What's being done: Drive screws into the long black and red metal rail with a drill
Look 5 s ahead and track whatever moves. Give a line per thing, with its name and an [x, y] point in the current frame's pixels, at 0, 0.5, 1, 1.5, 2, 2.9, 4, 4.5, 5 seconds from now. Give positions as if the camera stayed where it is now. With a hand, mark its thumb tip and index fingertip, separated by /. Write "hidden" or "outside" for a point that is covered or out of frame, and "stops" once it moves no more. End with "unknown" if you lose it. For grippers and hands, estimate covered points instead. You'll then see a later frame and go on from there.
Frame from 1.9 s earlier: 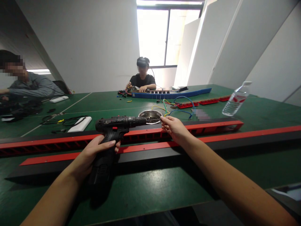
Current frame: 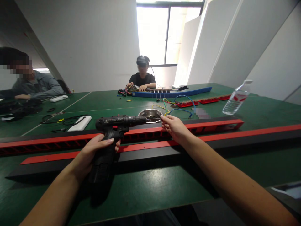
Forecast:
black cordless drill: [113, 130] [113, 130] [113, 130] [113, 130] [113, 130] [113, 130] hidden [104, 108] [128, 102]
small black screw: [161, 119] [161, 119] [161, 119] [161, 119] [161, 119] [161, 119] [142, 143] [143, 148] [145, 150]
right hand: [158, 116]/[164, 121] [158, 116]/[164, 121] [158, 116]/[164, 120] [158, 116]/[164, 120] [158, 116]/[163, 120] [159, 116]/[164, 121] [148, 144]/[142, 145] [152, 148]/[143, 148] [154, 149]/[146, 147]

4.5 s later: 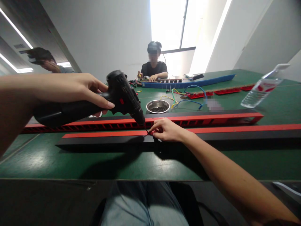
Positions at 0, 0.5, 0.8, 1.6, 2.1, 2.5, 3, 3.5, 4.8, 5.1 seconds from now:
black cordless drill: [115, 99] [134, 93] [135, 92] [112, 97] [97, 100] [118, 112] [129, 116] stops
long black and red metal rail: [171, 139] [171, 139] [171, 139] [171, 139] [171, 139] [171, 139] [166, 137] [155, 137] [147, 139] [147, 139]
left hand: [107, 101]/[108, 95] [137, 106]/[124, 91] [142, 103]/[123, 89] unknown
right hand: [156, 135]/[148, 134] [158, 135]/[151, 133] [158, 136]/[150, 133] [155, 135]/[149, 134] [152, 129]/[152, 130] [185, 108]/[187, 113] [211, 120]/[211, 126] [198, 121]/[197, 124] [158, 113]/[159, 110] [158, 114]/[158, 110]

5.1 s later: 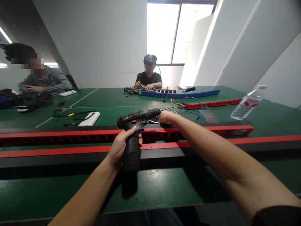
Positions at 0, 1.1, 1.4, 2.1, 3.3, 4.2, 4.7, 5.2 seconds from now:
black cordless drill: [134, 127] [132, 125] [127, 128] [126, 131] stops
small black screw: hidden hidden [161, 119] [172, 121] stops
left hand: [136, 128]/[140, 133] [137, 129]/[139, 133] [131, 133]/[132, 136] [130, 138]/[130, 138] [129, 137]/[132, 139] [130, 138]/[131, 139] stops
right hand: [157, 123]/[156, 120] [161, 114]/[161, 117] [161, 119]/[162, 124] [171, 118]/[172, 122] stops

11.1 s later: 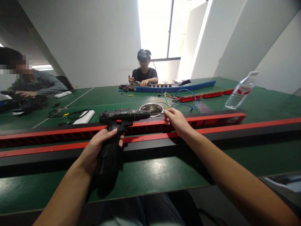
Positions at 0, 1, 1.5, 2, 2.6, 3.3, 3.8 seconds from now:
black cordless drill: [117, 125] [104, 117] [110, 106] [116, 95] [128, 93] hidden hidden
small black screw: [164, 113] [156, 117] [141, 134] [142, 139] stops
left hand: [119, 131]/[122, 132] [108, 123]/[106, 125] unknown
right hand: [164, 112]/[165, 115] [155, 117]/[158, 120] [151, 147]/[142, 136] [149, 156]/[142, 136] [147, 156]/[148, 143] [150, 155]/[147, 141] [189, 145]/[195, 135]

